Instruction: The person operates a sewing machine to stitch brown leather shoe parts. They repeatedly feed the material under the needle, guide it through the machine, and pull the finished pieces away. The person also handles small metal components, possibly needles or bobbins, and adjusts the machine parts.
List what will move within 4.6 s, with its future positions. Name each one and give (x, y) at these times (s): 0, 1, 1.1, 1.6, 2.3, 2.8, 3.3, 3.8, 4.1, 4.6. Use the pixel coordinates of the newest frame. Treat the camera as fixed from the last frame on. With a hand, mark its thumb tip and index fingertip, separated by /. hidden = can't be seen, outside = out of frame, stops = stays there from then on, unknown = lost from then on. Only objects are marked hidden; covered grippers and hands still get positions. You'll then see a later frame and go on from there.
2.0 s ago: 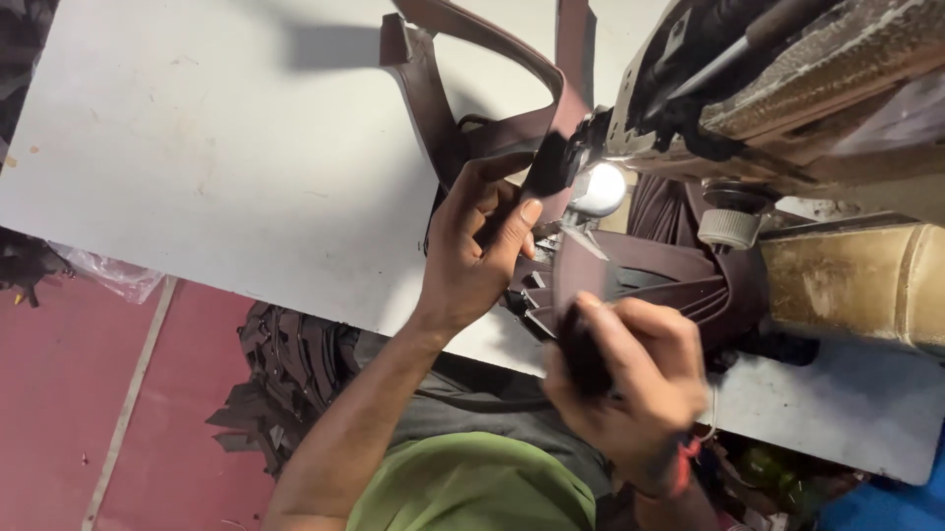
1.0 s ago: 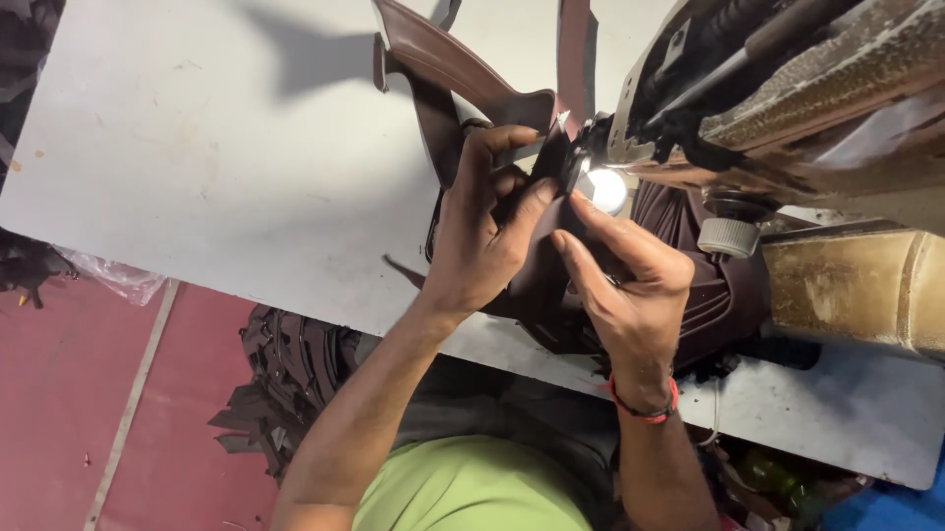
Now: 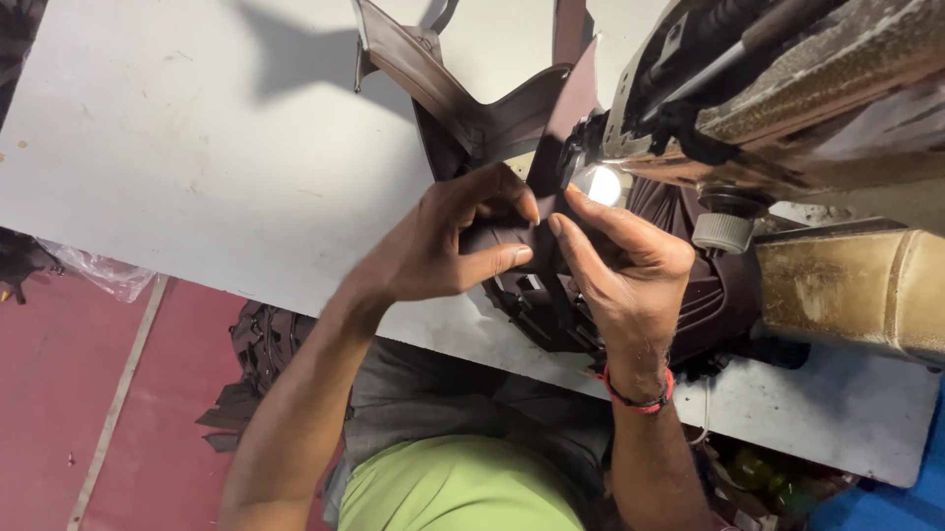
brown L-shaped leather piece: (540, 221) (551, 157) (547, 159) (536, 135) (550, 155) (556, 150) (547, 133) (556, 118) (561, 117) (565, 114)
brown L-shaped leather piece: hidden hidden hidden hidden hidden hidden hidden hidden (720, 279) (699, 339)
left hand: (520, 257)/(527, 217) (534, 183)/(551, 137) (547, 182)/(554, 135) (542, 174)/(532, 140) (538, 189)/(537, 167) (550, 178)/(543, 154) (537, 208)/(539, 188) (523, 259)/(503, 216) (524, 240)/(510, 202) (525, 220)/(519, 181)
right hand: (558, 224)/(572, 189) (575, 220)/(572, 188) (586, 222)/(577, 186) (914, 379)/(925, 385) (927, 391)/(939, 409) (574, 237)/(586, 195) (559, 217)/(573, 186) (569, 230)/(582, 197) (738, 252)/(748, 234) (692, 288)/(738, 255)

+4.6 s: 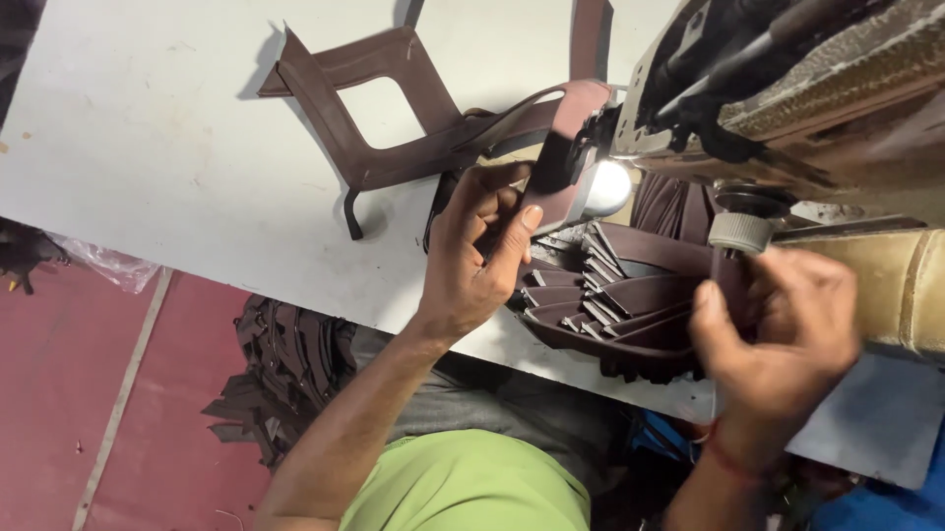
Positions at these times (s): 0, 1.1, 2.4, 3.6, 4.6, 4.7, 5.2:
brown L-shaped leather piece: (576, 106) (490, 142) stops
brown L-shaped leather piece: (709, 336) (536, 277) (553, 214) (555, 150) (565, 158) stops
left hand: (534, 214)/(527, 175) (543, 188)/(528, 142) (531, 238)/(538, 194) (550, 182)/(555, 152) (551, 197)/(557, 165) (549, 194)/(552, 164) (558, 181)/(554, 158)
right hand: (703, 285)/(750, 251) (561, 231)/(577, 181) (548, 257)/(576, 192) (693, 244)/(717, 226) (935, 376)/outside outside/(936, 411) (589, 242)/(608, 201)

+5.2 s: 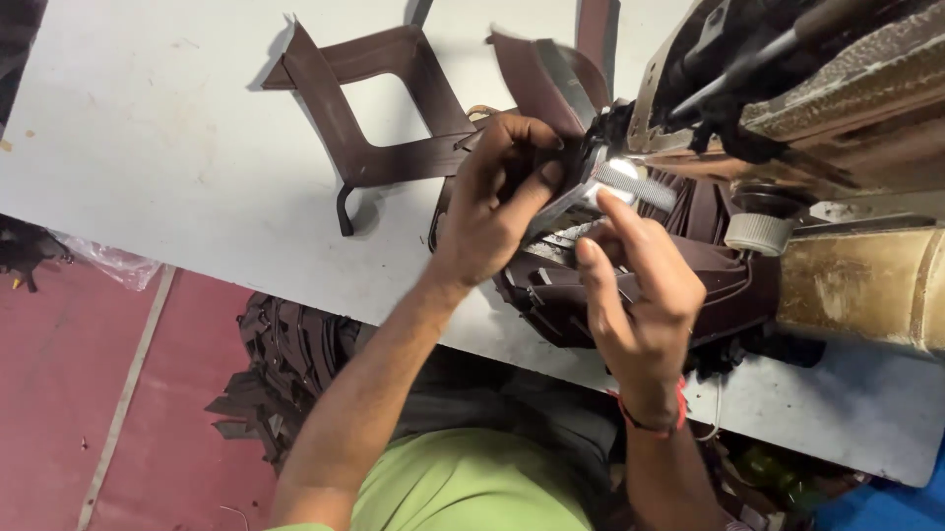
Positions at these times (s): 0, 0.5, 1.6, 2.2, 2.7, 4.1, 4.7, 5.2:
brown L-shaped leather piece: (570, 150) (562, 134) (596, 71) (598, 54) (603, 47) (590, 25) stops
brown L-shaped leather piece: hidden hidden (727, 268) (678, 329) (558, 294) (541, 254) (548, 215) (561, 181)
left hand: (560, 177)/(556, 154) (547, 211)/(550, 189) (543, 237)/(527, 191) (544, 209)/(532, 164) (540, 215)/(531, 165) (529, 288)/(525, 231) (530, 243)/(530, 207) (544, 194)/(550, 150)
right hand: (590, 238)/(609, 196) (570, 218)/(588, 185) (723, 229)/(749, 221) (667, 290)/(714, 249) (533, 283)/(569, 231) (564, 217)/(579, 183) (548, 253)/(574, 194) (562, 242)/(569, 209)

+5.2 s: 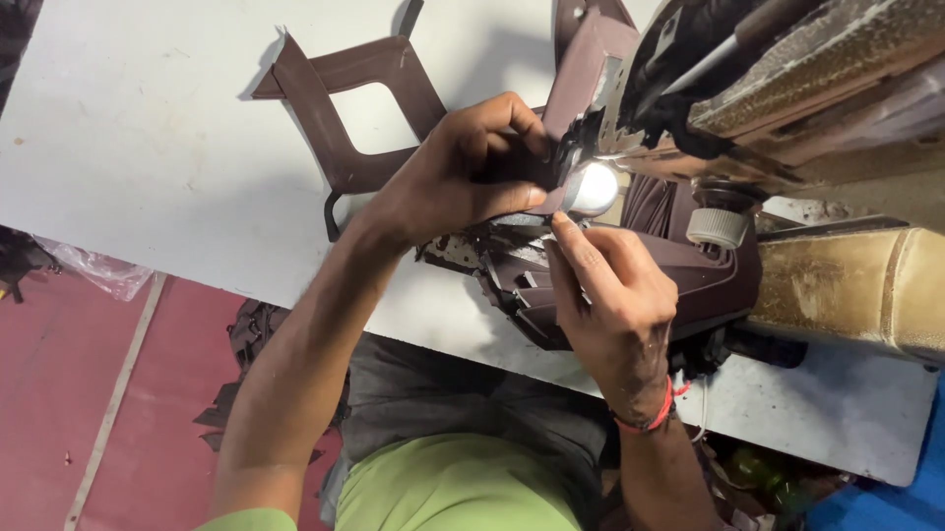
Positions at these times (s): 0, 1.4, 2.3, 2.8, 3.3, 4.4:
brown L-shaped leather piece: (552, 184) (557, 152) (553, 149) (562, 139) (566, 119) (573, 126)
left hand: (536, 198)/(541, 154) (540, 183)/(542, 159) (550, 180)/(545, 155) (540, 226)/(524, 184) (525, 261)/(504, 219) (546, 188)/(538, 160)
right hand: (554, 245)/(560, 212) (862, 368)/outside (562, 223)/(576, 183) (564, 213)/(581, 178) (562, 209)/(580, 175) (741, 243)/(752, 220)

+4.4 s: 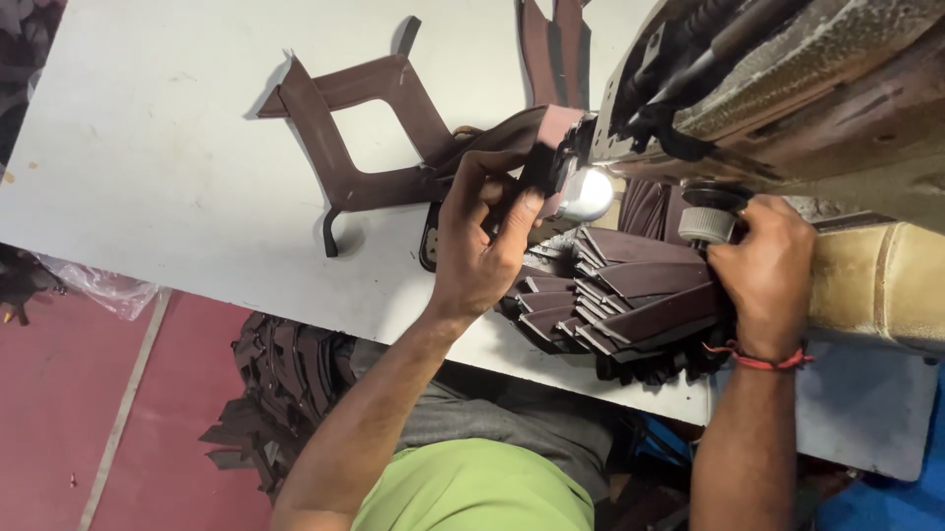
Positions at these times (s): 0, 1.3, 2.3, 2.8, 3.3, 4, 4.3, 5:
brown L-shaped leather piece: (558, 130) (572, 43) stops
brown L-shaped leather piece: (712, 265) (523, 285) (524, 244) (529, 216) (536, 183) (537, 155) (534, 142) (545, 159)
left hand: (536, 191)/(527, 164) (522, 199)/(513, 170) (517, 267)/(509, 227) (515, 228)/(514, 193) (528, 187)/(530, 157) (538, 180)/(527, 157) (533, 180)/(524, 161) (535, 193)/(531, 177)
right hand: (728, 240)/(737, 217) (542, 237)/(561, 189) (550, 222)/(560, 191) (530, 262)/(556, 201) (551, 232)/(553, 203) (756, 269)/(781, 254) (903, 389)/(944, 410) (894, 361)/(939, 380)

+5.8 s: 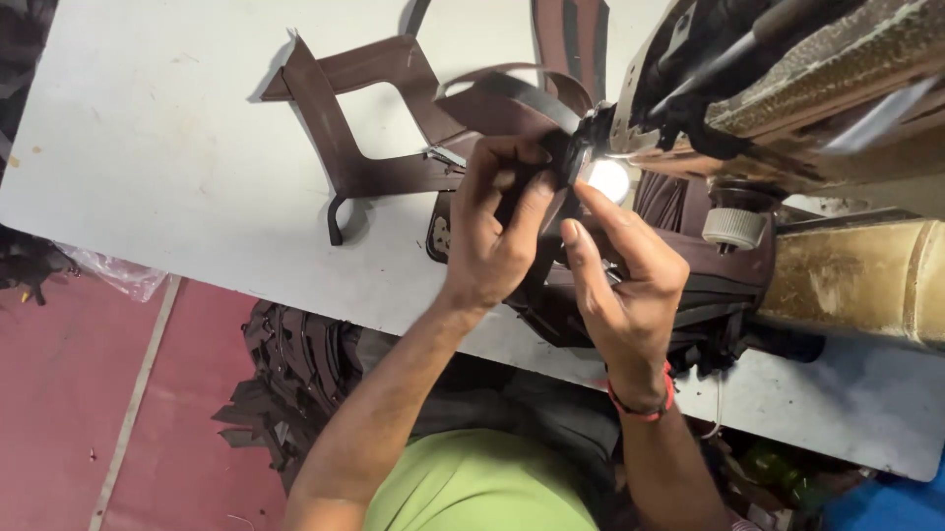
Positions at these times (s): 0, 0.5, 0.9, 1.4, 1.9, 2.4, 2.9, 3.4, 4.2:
brown L-shaped leather piece: (558, 142) (547, 117) (561, 96) (577, 76) (597, 64) (672, 52) stops
stack of brown leather pieces: (694, 283) (694, 283) (694, 283) (694, 283) (694, 283) (741, 299) (700, 289) (691, 281) (680, 294)
left hand: (552, 180)/(541, 161) (535, 232)/(512, 187) (528, 259)/(504, 218) (528, 231)/(512, 199) (548, 180)/(539, 163) (683, 293)/(719, 260) (716, 303)/(750, 248) (664, 318)/(672, 300) (636, 338)/(615, 258)
right hand: (568, 225)/(585, 180) (555, 219)/(571, 181) (555, 218)/(571, 183) (558, 216)/(572, 179) (574, 310)/(588, 271) (666, 384)/(679, 367) (700, 393)/(711, 377) (710, 361)/(768, 351) (684, 325)/(710, 279)

